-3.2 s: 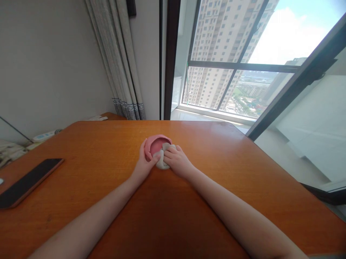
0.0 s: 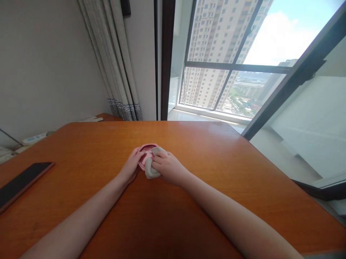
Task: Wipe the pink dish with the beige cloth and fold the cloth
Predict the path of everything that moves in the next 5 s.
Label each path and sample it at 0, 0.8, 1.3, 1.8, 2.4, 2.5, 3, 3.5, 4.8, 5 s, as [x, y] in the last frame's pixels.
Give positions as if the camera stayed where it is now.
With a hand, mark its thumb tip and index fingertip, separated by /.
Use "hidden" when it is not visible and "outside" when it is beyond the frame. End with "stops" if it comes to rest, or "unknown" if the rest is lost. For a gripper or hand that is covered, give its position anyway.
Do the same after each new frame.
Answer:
beige cloth: [152, 165] [150, 166] [149, 165] [146, 166] [148, 165] [148, 165] [151, 165] [149, 164] [149, 165] [155, 156]
right hand: [154, 168]/[154, 169] [154, 169]/[154, 169] [153, 168]/[152, 168] [149, 169]/[150, 168] [152, 168]/[151, 167] [151, 167]/[151, 167] [156, 168]/[155, 168] [152, 166]/[151, 164] [154, 169]/[152, 167] [157, 166]/[155, 158]

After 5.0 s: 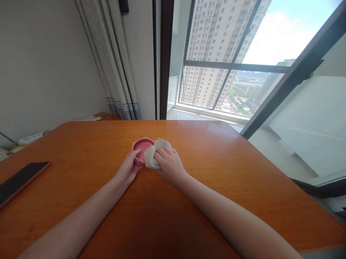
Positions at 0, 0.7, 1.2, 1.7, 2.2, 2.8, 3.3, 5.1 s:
pink faceted dish: [143, 150] [156, 156] [197, 143] [210, 145] stops
beige cloth: [154, 155] [164, 178] [167, 171] stops
left hand: [141, 151]/[142, 151] [144, 149]/[155, 146] [161, 178]/[164, 169] [160, 175]/[163, 169] stops
right hand: [155, 165]/[154, 157] [163, 151]/[161, 140] [205, 142]/[201, 136] [218, 143]/[215, 139] unknown

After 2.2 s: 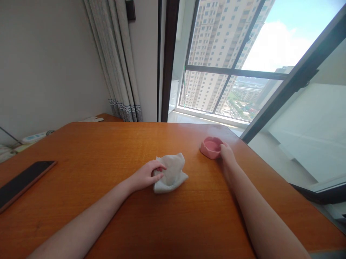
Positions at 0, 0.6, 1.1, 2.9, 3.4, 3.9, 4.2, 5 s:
beige cloth: [171, 173] [171, 173] [170, 173] [170, 173] [170, 173] [169, 168] [172, 165] [171, 166]
left hand: [163, 176]/[167, 171] [163, 175]/[167, 171] [163, 175]/[166, 171] [162, 175]/[166, 170] [163, 175]/[166, 171] [160, 168]/[160, 157] [159, 167]/[160, 156] [160, 168]/[162, 162]

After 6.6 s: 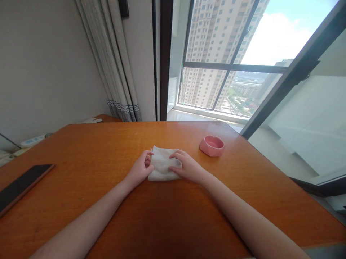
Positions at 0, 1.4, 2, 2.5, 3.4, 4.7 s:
pink faceted dish: [212, 146] [205, 138] [155, 153] [152, 153] [152, 154] [152, 156]
beige cloth: [163, 163] [200, 158] [172, 171] [163, 156] stops
left hand: [152, 167]/[154, 156] [159, 165]/[161, 162] [154, 157]/[155, 149] [152, 155]/[153, 148] [153, 154]/[153, 148] [149, 149]/[154, 145]
right hand: [171, 167]/[170, 159] [201, 146]/[203, 148] [175, 157]/[174, 156] [166, 171]/[156, 155] [160, 170]/[153, 163] [161, 170]/[158, 170]

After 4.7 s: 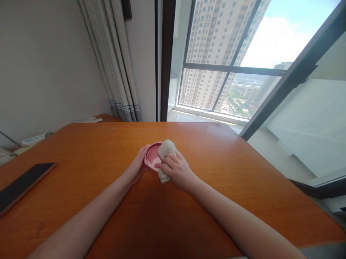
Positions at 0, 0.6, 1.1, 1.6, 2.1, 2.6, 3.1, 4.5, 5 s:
pink faceted dish: [155, 155] [155, 156] [160, 156] [162, 161] [163, 162] [165, 162] [164, 161] [157, 155] [158, 158]
beige cloth: [167, 155] [167, 156] [178, 152] [177, 152] [177, 153] [178, 151] [179, 152] hidden [173, 161]
left hand: [151, 149]/[156, 145] [153, 151]/[157, 145] [155, 153]/[158, 147] [159, 156]/[158, 149] [157, 155]/[153, 147] [158, 155]/[160, 149] [157, 154]/[162, 150] [152, 153]/[155, 150] [151, 152]/[153, 150]
right hand: [163, 170]/[160, 170] [164, 170]/[158, 169] [175, 154]/[173, 142] [174, 155]/[174, 142] [174, 153]/[172, 142] stops

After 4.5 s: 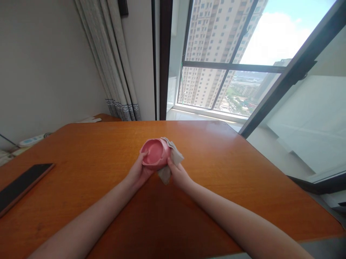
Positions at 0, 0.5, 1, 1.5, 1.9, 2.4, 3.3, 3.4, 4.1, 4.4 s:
pink faceted dish: [156, 154] [156, 157] [156, 159] [156, 161] [153, 154] [179, 149] [215, 142] stops
beige cloth: hidden [171, 159] [171, 160] [172, 161] [164, 170] [164, 170] [158, 168] [158, 168] [119, 155] [143, 159]
left hand: [150, 152]/[154, 148] [150, 151]/[152, 148] [148, 150]/[151, 147] [147, 150]/[150, 148] [140, 147]/[145, 144] [155, 157]/[155, 153] [150, 158]/[150, 158] [150, 158]/[149, 159] [145, 153]/[146, 150] [163, 170]/[168, 162]

